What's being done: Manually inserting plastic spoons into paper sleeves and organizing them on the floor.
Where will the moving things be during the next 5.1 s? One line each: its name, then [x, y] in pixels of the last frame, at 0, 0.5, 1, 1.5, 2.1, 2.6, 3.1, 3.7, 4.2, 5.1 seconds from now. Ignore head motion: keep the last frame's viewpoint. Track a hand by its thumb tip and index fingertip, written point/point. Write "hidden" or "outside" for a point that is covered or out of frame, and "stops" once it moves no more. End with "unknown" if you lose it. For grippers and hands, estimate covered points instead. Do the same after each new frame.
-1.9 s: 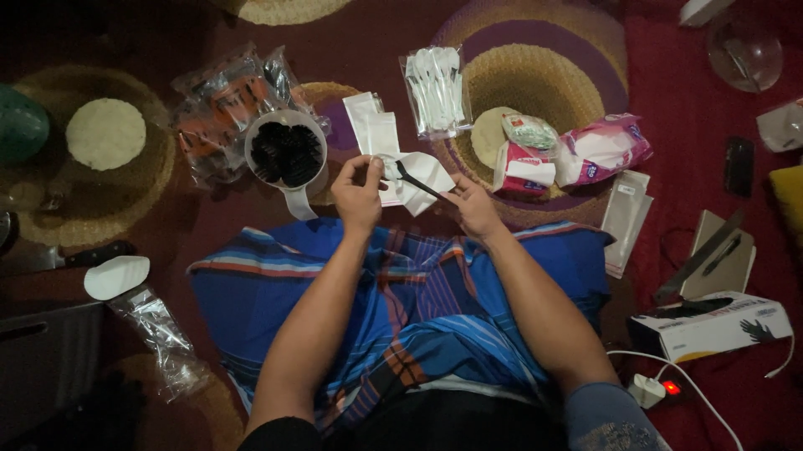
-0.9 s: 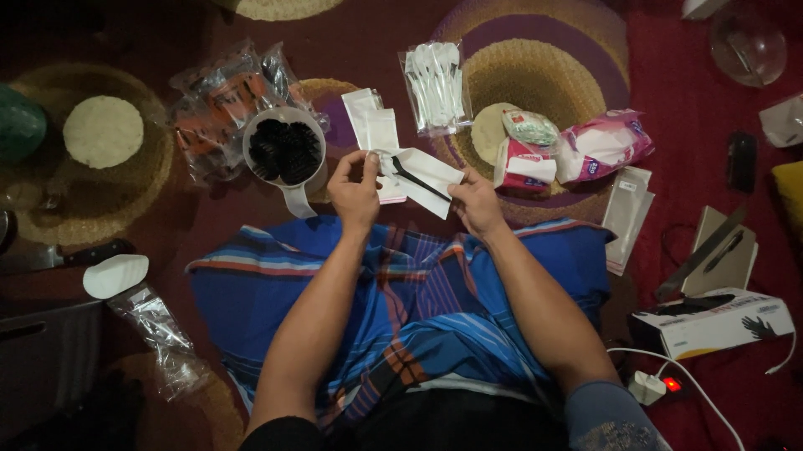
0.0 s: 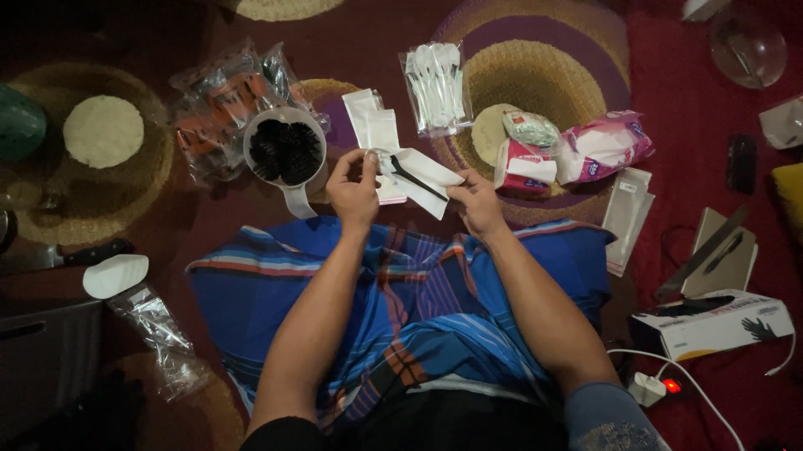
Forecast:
right hand: [446, 190]/[450, 179] [442, 191]/[447, 181] [439, 197]/[442, 184] [439, 197]/[440, 183] [439, 192]/[447, 179] [435, 196]/[442, 182] [434, 198]/[439, 185] [434, 200]/[434, 194] [436, 205]/[430, 199] [440, 203]/[439, 181]

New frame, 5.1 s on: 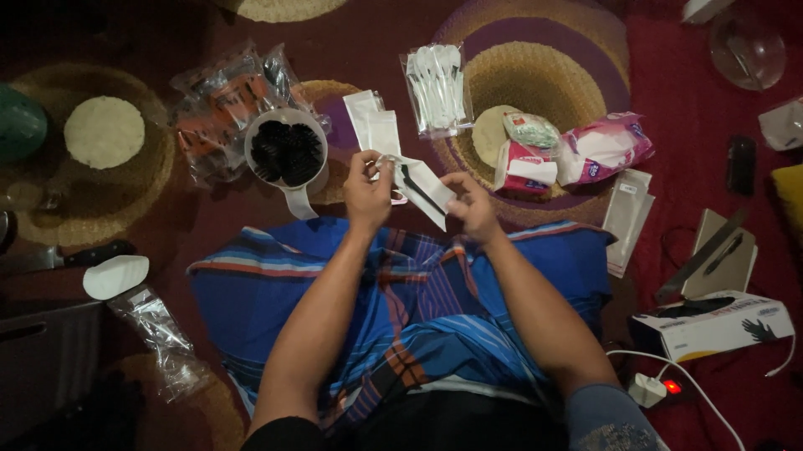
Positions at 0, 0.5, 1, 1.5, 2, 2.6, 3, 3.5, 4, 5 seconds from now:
white napkin with black plastic cutlery: [423, 190] [436, 212] [433, 215] [430, 216] [429, 217] [429, 214] [436, 194] [446, 188] [457, 181] [453, 182]
left hand: [386, 162]/[381, 158] [411, 178]/[407, 170] [417, 184]/[413, 176] [423, 189]/[420, 181] [428, 198]/[428, 183] [433, 202]/[437, 186] [441, 205]/[427, 179] [437, 209]/[434, 195] [434, 199]/[430, 187] [435, 208]/[433, 191]
right hand: [442, 203]/[440, 181] [456, 186]/[444, 175] [434, 206]/[434, 188] [428, 209]/[436, 195] [428, 211]/[436, 186] [430, 212]/[432, 192] [441, 188]/[452, 174] [450, 177]/[465, 170] [468, 166]/[481, 163] [460, 170]/[472, 164]

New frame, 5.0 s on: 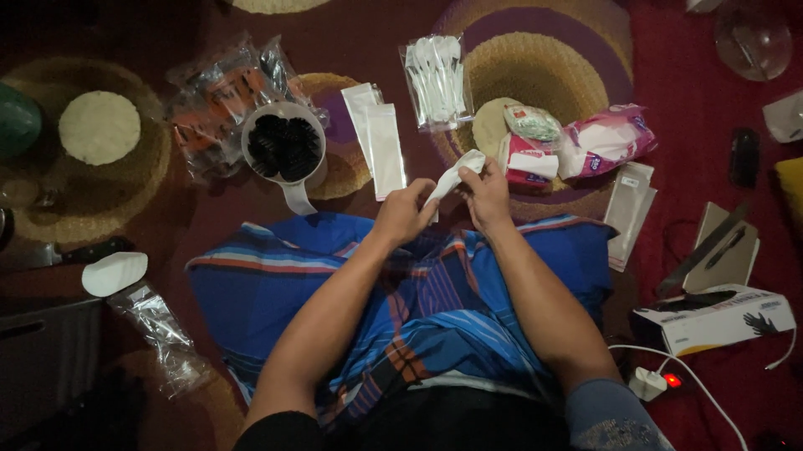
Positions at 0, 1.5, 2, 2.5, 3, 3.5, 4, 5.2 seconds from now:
left hand: [434, 205]/[432, 189] [431, 199]/[431, 185] [420, 195]/[426, 178] [430, 195]/[430, 190] [431, 202]/[429, 192] [430, 202]/[429, 190] [431, 198]/[428, 192] [430, 191]/[424, 184]
right hand: [459, 167]/[472, 161] [472, 162]/[481, 158] stops

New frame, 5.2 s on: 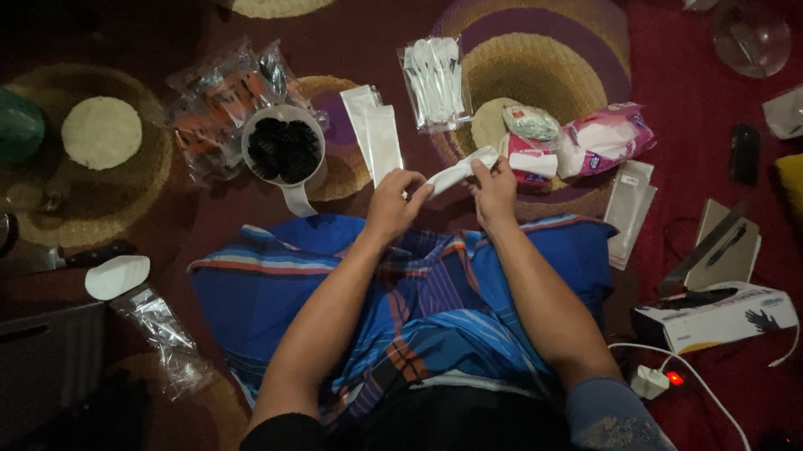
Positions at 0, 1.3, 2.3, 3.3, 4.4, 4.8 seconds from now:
white napkin with black plastic cutlery: [459, 172] [461, 174] [466, 176] [446, 189] [448, 184] [453, 181]
left hand: [430, 189]/[424, 182] [438, 199]/[441, 198] [445, 219]/[451, 215] [428, 185]/[434, 181] [438, 203]/[437, 196] [436, 202]/[432, 196]
right hand: [474, 158]/[484, 155] [474, 160]/[481, 157] [474, 162]/[482, 159] [454, 169]/[464, 163] [452, 172]/[462, 167] [460, 168]/[470, 164]

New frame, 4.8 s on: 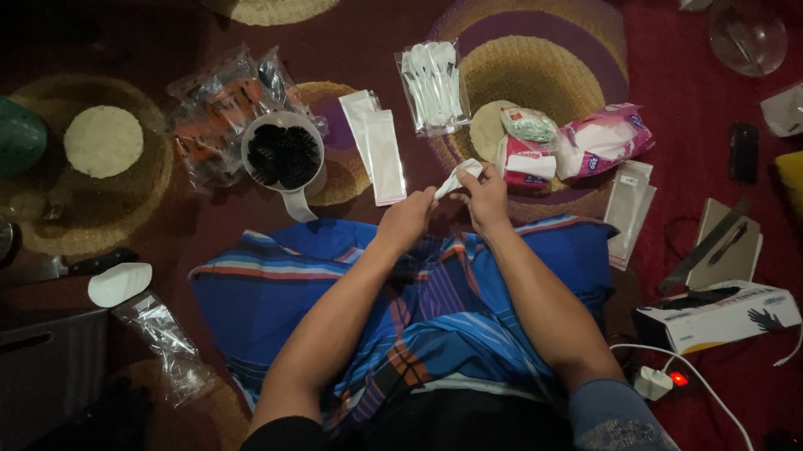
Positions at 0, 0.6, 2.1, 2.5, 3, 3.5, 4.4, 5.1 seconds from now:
white napkin with black plastic cutlery: [453, 183] [456, 182] [417, 150] [430, 155] [432, 162] [498, 137] [637, 140] [612, 140]
left hand: [435, 204]/[432, 198] [422, 208]/[429, 194] [406, 184]/[401, 177] [421, 191]/[419, 179] [421, 197]/[416, 178] [404, 238]/[396, 223] [438, 226]/[436, 217] [514, 138]/[509, 133]
right hand: [460, 171]/[469, 167] [464, 169]/[473, 165] [406, 288]/[406, 287] [440, 173]/[440, 165] [425, 181]/[432, 175] [486, 140]/[496, 139] [627, 138]/[635, 141] [606, 136]/[611, 138]

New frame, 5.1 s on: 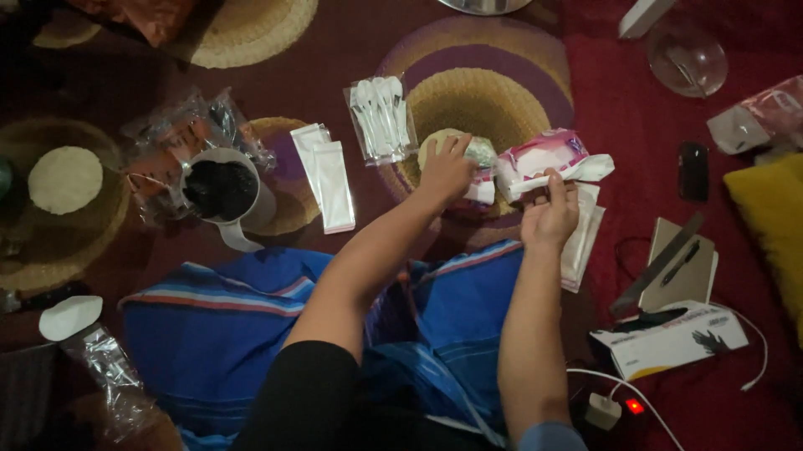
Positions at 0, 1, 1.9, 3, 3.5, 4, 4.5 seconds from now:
white napkin with black plastic cutlery: [565, 175] [553, 178] [555, 179] [429, 190] [394, 206] [382, 208] [382, 208]
left hand: [475, 171]/[472, 167] [472, 153]/[465, 144] [481, 163]/[475, 162] [341, 248]/[333, 245] [361, 254]/[356, 248] [364, 252]/[359, 249] [363, 256]/[363, 251]
right hand: [559, 172]/[564, 173] [550, 176]/[554, 176] [552, 176]/[554, 175] [422, 199]/[431, 196] [384, 221]/[394, 215] [377, 225]/[386, 218] [377, 226]/[385, 218]

